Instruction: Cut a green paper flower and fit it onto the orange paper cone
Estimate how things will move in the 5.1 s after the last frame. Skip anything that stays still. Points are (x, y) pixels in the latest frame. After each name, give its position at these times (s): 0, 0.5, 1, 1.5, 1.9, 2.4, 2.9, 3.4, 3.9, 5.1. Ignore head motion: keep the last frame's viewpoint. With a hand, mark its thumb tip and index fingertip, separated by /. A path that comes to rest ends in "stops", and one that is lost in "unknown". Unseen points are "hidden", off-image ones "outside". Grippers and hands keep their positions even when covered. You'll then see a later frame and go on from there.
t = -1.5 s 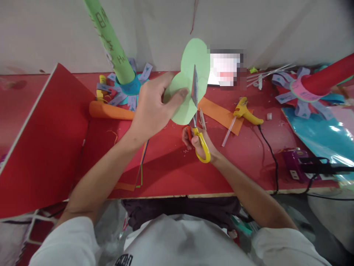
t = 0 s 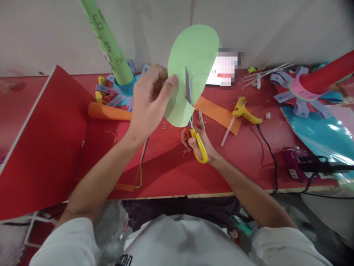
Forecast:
green paper flower: (188, 70) (188, 68) (186, 66) (185, 66) (183, 65) (180, 65) (180, 65) (183, 72) (186, 79) (185, 81)
scissors with yellow and red handles: (192, 124) (192, 124) (194, 126) (194, 126) (195, 126) (195, 124) (193, 127) (193, 130) (197, 133) (197, 131)
left hand: (184, 76)/(166, 95) (186, 77)/(163, 97) (186, 78)/(162, 99) (187, 78)/(163, 99) (186, 82)/(165, 99) (187, 85)/(175, 97) (183, 77)/(171, 96) (189, 85)/(175, 96) (192, 90)/(176, 101) (193, 91)/(178, 103)

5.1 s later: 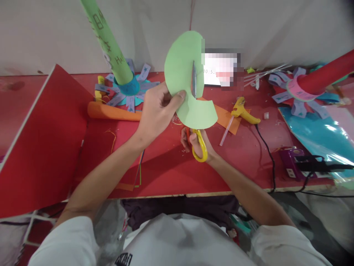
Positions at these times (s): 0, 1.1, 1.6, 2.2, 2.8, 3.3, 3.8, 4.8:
green paper flower: (185, 81) (181, 83) (182, 84) (184, 85) (181, 86) (186, 97) (193, 103) (202, 102)
left hand: (192, 91)/(177, 103) (186, 84)/(172, 98) (184, 85)/(171, 99) (185, 86)/(175, 100) (182, 79)/(170, 96) (190, 91)/(177, 88) (191, 91)/(177, 97) (192, 92)/(178, 104)

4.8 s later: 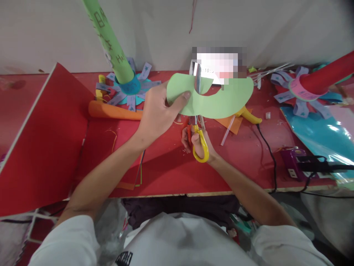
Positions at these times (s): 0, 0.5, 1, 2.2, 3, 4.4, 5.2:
green paper flower: (204, 101) (197, 100) (191, 83) (188, 102) (209, 103) (205, 95) (211, 95)
scissors with yellow and red handles: (196, 124) (197, 123) hidden (177, 139) (172, 133) stops
small green paper offcut: (206, 85) (203, 98) (201, 110) stops
left hand: (194, 91)/(179, 103) (192, 92)/(184, 104) (186, 78)/(176, 84) (184, 111)/(195, 97) (192, 120)/(197, 117) unknown

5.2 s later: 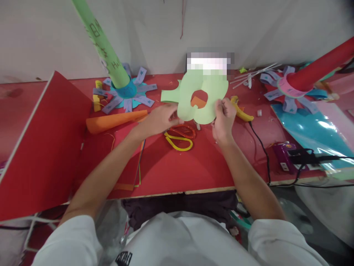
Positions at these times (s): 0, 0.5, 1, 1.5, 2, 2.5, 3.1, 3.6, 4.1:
green paper flower: (201, 96) (204, 97) (209, 101) (210, 101) (193, 108) (175, 125) stops
scissors with yellow and red handles: (169, 134) (164, 133) (171, 133) (169, 110) (166, 107) stops
orange paper cone: (115, 121) (115, 121) (115, 121) (115, 121) (114, 121) (114, 122) (154, 102) (189, 130) (221, 101)
right hand: (219, 99)/(219, 113) (225, 98)/(222, 112) (229, 99)/(222, 109) (232, 97)/(229, 111) (212, 103)/(214, 116) (190, 116)/(189, 111) (183, 126)/(178, 117) (184, 131)/(184, 113) (209, 109)/(208, 114)

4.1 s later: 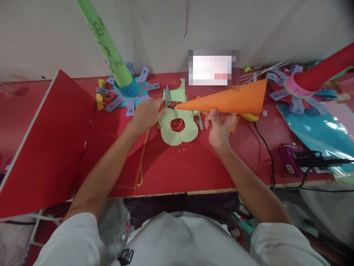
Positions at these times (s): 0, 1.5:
green paper flower: (178, 126) (181, 101)
orange paper cone: (227, 100) (219, 105)
left hand: (166, 111)/(162, 109) (172, 99)/(180, 83)
right hand: (213, 109)/(212, 114) (201, 116)/(199, 116)

